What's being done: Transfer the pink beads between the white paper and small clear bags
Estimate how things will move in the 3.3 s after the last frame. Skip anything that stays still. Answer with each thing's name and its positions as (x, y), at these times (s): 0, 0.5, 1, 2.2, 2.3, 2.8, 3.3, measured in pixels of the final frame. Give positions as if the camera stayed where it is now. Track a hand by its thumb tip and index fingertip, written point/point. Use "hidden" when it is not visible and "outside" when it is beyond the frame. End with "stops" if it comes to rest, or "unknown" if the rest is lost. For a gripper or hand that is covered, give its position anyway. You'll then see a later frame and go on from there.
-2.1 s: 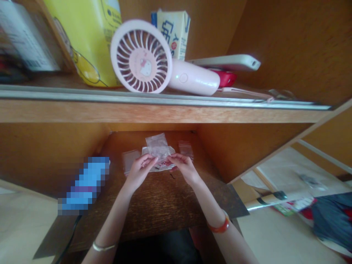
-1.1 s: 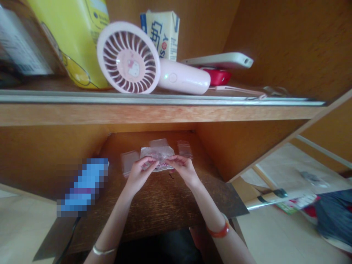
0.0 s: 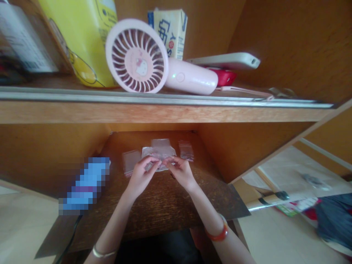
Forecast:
small clear zip bag: (161, 149) (167, 149) (169, 149) (134, 152) (131, 157) (132, 161) (133, 161)
left hand: (160, 162)/(161, 163) (160, 161)/(161, 165) (158, 162)/(158, 165) (130, 163)/(130, 167) (126, 165)/(127, 169) (125, 171)/(124, 173) (128, 168)/(126, 169)
right hand: (164, 162)/(162, 163) (162, 164)/(161, 163) (161, 163)/(160, 164) (140, 159)/(143, 150) (140, 161)/(142, 151) (145, 163)/(139, 159) unknown

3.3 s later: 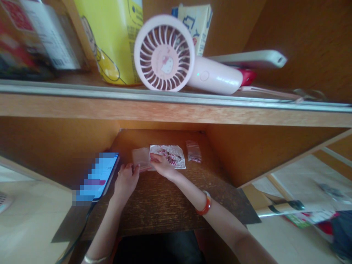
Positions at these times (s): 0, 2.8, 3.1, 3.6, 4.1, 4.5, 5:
small clear zip bag: (194, 152) (193, 147) (195, 149) (178, 156) (177, 159) (171, 171) (169, 171)
left hand: (137, 165)/(134, 166) (174, 155)/(170, 146) (171, 152)/(170, 148) (172, 153)/(173, 155) (174, 161)/(169, 167) (178, 170)/(171, 178) (172, 162)/(171, 173)

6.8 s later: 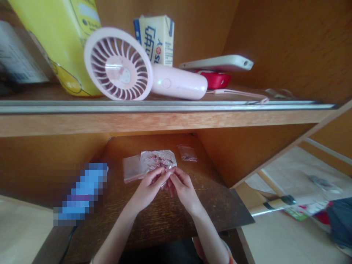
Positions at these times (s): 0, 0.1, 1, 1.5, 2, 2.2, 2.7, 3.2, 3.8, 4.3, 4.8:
small clear zip bag: (167, 175) (168, 174) (168, 171) (171, 166) (171, 167) (173, 166) (169, 168) (170, 167) (169, 162) (165, 159) (168, 157)
left hand: (172, 172)/(168, 183) (171, 171)/(168, 181) (162, 168)/(161, 174) (160, 173)/(167, 169) (163, 175)/(171, 170) (167, 177)/(171, 171) (162, 173)/(163, 174) (165, 175)/(166, 177) (162, 172)/(164, 171) (164, 172)/(160, 156) (165, 172)/(161, 158)
right hand: (168, 171)/(167, 179) (169, 170)/(168, 179) (170, 172)/(169, 178) (166, 172)/(167, 178) (170, 165)/(162, 171) (170, 165)/(164, 166) (175, 159)/(167, 162) (177, 157)/(169, 160) (172, 156)/(170, 155) (167, 154)/(174, 148) (164, 158)/(172, 146)

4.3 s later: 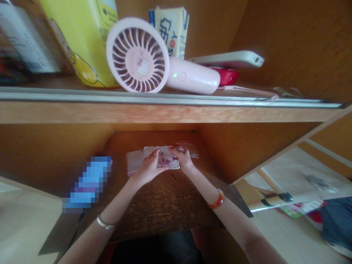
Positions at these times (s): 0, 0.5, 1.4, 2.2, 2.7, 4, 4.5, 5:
left hand: (166, 167)/(163, 151) (168, 167)/(164, 153) (165, 162)/(163, 150) (162, 154)/(160, 157) stops
right hand: (170, 149)/(177, 144) (167, 153)/(175, 142) (165, 156)/(166, 143) (177, 145)/(176, 145) (171, 148)/(168, 148) (167, 152)/(167, 156) (170, 151)/(171, 152) (169, 152)/(169, 152)

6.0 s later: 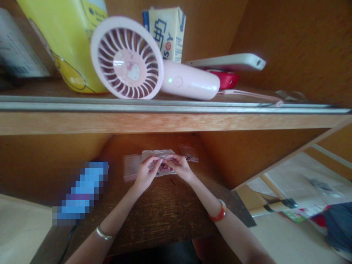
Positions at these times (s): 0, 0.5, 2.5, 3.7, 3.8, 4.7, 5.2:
small clear zip bag: (165, 160) (164, 160) (130, 167) (131, 166) (130, 165) (127, 166) (127, 166)
small clear zip bag with beads: (190, 154) (190, 154) (190, 154) (190, 154) (190, 154) (187, 152) (168, 169)
left hand: (161, 161)/(162, 161) (159, 159)/(159, 161) (133, 172)/(125, 172) (135, 175)/(123, 173) (134, 176)/(121, 173) (150, 165)/(146, 155) (162, 170)/(163, 171)
right hand: (164, 160)/(163, 160) (166, 158)/(165, 158) (140, 170)/(140, 165) (146, 162)/(144, 160) (155, 156)/(155, 154) (194, 145)/(190, 142) (168, 159)/(166, 159)

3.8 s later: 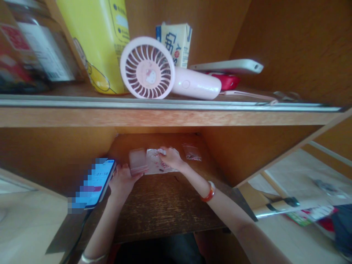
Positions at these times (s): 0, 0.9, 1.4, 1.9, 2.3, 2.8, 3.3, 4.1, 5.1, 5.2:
small clear zip bag with beads: (192, 152) (191, 149) (173, 164) (168, 174) (169, 183) (170, 183) (168, 186) (167, 180) (169, 177) (170, 177)
left hand: (140, 171)/(129, 169) (156, 161)/(152, 152) (167, 165)/(168, 167) (169, 172)/(163, 181) (180, 185)/(174, 190) (176, 183)/(168, 191) (172, 178)/(171, 190) (165, 169)/(163, 180) (164, 179)/(171, 174) (164, 179)/(171, 173)
right hand: (160, 153)/(160, 152) (197, 144)/(193, 141) (172, 156)/(171, 156) (170, 170)/(172, 170) (168, 177)/(167, 191) (171, 181)/(167, 191) (170, 175)/(167, 195) (170, 170)/(174, 184) (169, 177)/(168, 182) (171, 176)/(169, 177)

